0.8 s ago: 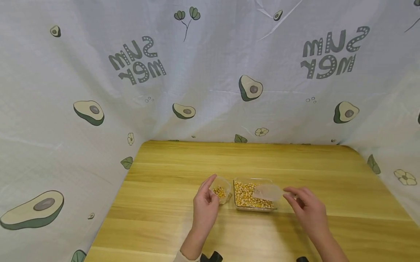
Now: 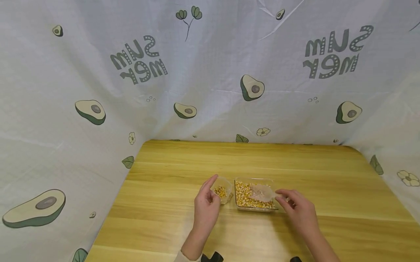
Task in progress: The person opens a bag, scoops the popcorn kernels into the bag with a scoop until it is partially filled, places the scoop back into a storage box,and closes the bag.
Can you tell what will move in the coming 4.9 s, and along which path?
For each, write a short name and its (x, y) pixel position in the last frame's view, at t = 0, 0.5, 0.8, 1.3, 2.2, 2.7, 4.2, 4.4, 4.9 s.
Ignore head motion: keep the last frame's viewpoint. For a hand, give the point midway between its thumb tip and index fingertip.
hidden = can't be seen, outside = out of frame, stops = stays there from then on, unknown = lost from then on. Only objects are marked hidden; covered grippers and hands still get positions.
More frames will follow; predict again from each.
translucent plastic scoop: (264, 193) (261, 193) (261, 193) (260, 192) (260, 192) (263, 191) (244, 179) (241, 179) (241, 181)
right hand: (286, 198) (283, 196) (282, 195) (283, 195) (286, 196) (289, 194) (272, 179) (268, 178) (268, 178)

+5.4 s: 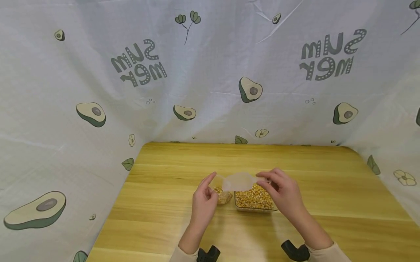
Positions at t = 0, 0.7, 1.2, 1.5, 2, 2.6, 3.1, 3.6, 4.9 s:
translucent plastic scoop: (240, 182) (242, 184) (253, 183) (262, 186) (272, 193) (271, 196) (266, 198) (264, 198) (256, 196)
right hand: (266, 181) (270, 185) (282, 183) (290, 187) (298, 191) (293, 197) (288, 202) (290, 200) (279, 200)

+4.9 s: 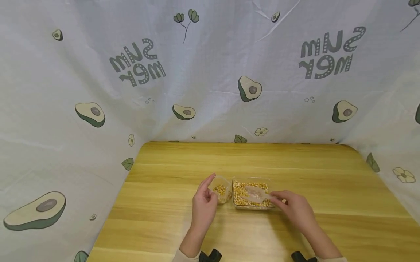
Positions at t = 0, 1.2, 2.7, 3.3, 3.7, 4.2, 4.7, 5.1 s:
translucent plastic scoop: (256, 194) (256, 192) (259, 185) (249, 183) (244, 184) stops
right hand: (278, 199) (281, 197) (287, 188) (278, 186) (273, 184) stops

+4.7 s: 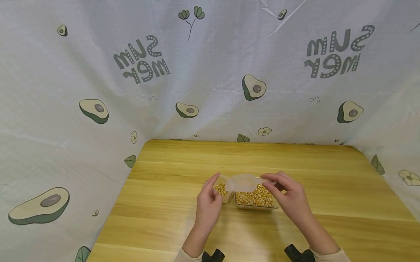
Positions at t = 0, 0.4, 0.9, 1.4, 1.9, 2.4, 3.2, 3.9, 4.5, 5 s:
translucent plastic scoop: (243, 183) (244, 184) (246, 186) (256, 185) (266, 188) (273, 190) (265, 190) (259, 191) stops
right hand: (271, 182) (273, 185) (276, 188) (287, 188) (295, 191) (298, 193) (287, 194) (281, 195) stops

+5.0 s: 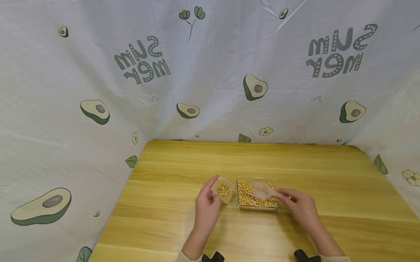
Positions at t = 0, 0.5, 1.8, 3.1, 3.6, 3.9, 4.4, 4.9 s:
translucent plastic scoop: (261, 191) (262, 190) (269, 191) (256, 187) (249, 186) (247, 186) stops
right hand: (285, 194) (288, 195) (297, 196) (285, 191) (276, 188) (274, 187) (273, 185) (274, 189)

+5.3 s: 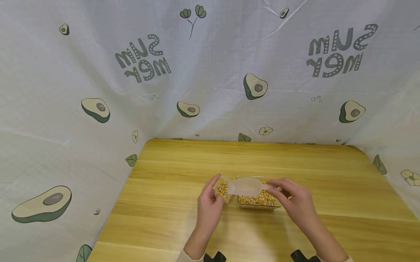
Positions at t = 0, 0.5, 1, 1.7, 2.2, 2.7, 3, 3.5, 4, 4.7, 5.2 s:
translucent plastic scoop: (247, 187) (253, 187) (260, 190) (273, 196) (274, 197) (269, 197) (264, 197) (262, 195) (260, 195) (261, 192) (263, 192)
right hand: (276, 189) (283, 189) (291, 192) (301, 194) (299, 195) (292, 199) (289, 202) (285, 200) (283, 200) (285, 198) (287, 198)

